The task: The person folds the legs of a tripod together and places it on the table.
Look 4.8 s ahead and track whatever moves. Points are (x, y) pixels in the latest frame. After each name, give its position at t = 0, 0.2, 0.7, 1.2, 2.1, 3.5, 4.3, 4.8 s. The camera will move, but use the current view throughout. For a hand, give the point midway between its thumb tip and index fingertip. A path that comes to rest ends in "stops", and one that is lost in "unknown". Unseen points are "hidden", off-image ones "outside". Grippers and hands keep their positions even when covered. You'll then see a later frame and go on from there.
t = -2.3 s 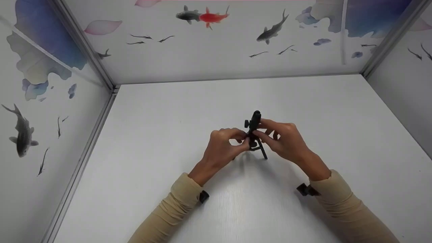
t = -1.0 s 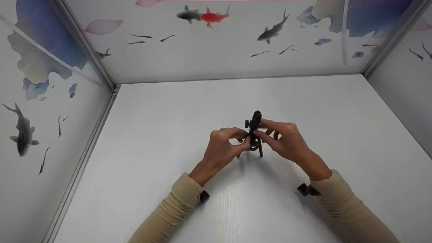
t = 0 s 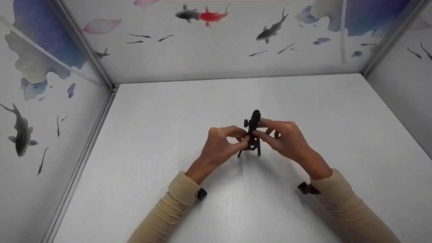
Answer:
left hand: (250, 137) (250, 139) (247, 148) (248, 148) (248, 148) (251, 145) (250, 143) (247, 144)
right hand: (257, 129) (257, 131) (259, 148) (257, 149) (254, 150) (258, 151) (255, 153) (253, 157)

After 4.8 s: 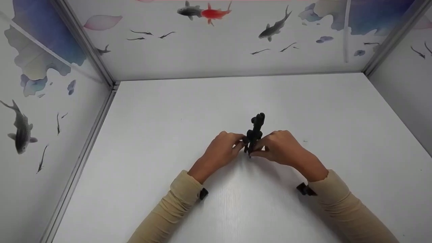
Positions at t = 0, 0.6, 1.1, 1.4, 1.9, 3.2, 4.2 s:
left hand: (249, 143) (252, 154) (253, 153) (254, 153) (255, 156) stops

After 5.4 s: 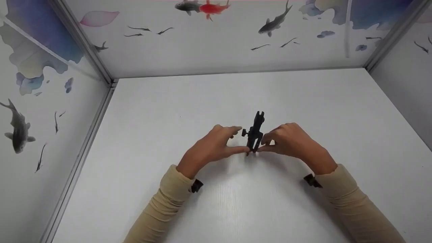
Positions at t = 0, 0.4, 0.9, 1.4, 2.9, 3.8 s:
small black tripod: (255, 134) (256, 134) (255, 135) (251, 134) (246, 140) hidden
left hand: (249, 140) (257, 122) (261, 122) (253, 122) (227, 141) unknown
right hand: (264, 150) (262, 153) (261, 154) (263, 151) (274, 144) unknown

